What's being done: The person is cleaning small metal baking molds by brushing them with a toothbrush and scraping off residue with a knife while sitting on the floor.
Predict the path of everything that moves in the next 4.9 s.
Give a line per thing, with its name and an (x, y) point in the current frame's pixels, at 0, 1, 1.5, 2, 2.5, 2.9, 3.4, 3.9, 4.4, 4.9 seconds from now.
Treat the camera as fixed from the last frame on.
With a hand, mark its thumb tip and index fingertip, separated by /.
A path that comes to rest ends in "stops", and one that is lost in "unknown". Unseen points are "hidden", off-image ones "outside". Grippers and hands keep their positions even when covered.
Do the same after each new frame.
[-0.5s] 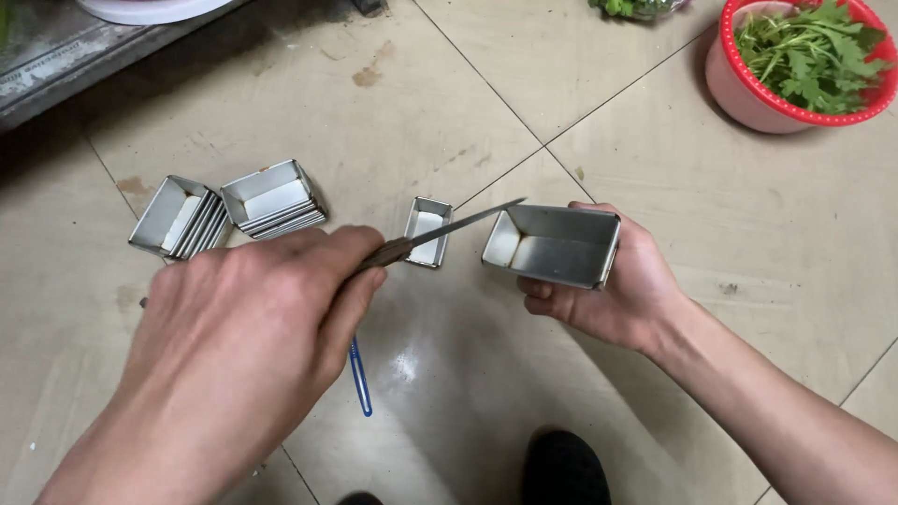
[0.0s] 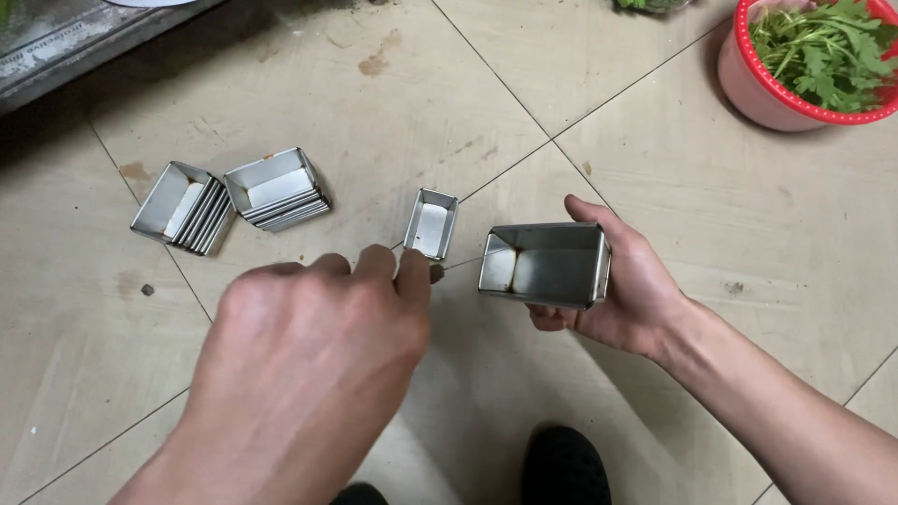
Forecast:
knife with a brown handle: (441, 271) (448, 281) (424, 290) (431, 297) (439, 312) (436, 300) (411, 301) (426, 306) (426, 322) (408, 317)
rectangular metal baking mold: (544, 264) (544, 277) (539, 278) (536, 287) (527, 298) (533, 298) (537, 288) (544, 293) (540, 303) (536, 303)
left hand: (342, 316)/(373, 334) (328, 311)/(368, 336) (285, 353)/(326, 352) (316, 338)/(352, 348) (332, 363)/(361, 383) (308, 351)/(348, 373) (287, 341)/(321, 329) (273, 353)/(334, 348) (293, 353)/(331, 383) (277, 385)/(319, 358)
right hand: (566, 199)/(527, 249) (552, 218)/(547, 264) (547, 222)/(523, 275) (542, 226)/(529, 275) (529, 238)/(490, 275) (540, 233)/(493, 269) (541, 227)/(531, 288) (551, 229)/(556, 285) (543, 231)/(528, 296) (539, 233)/(501, 282)

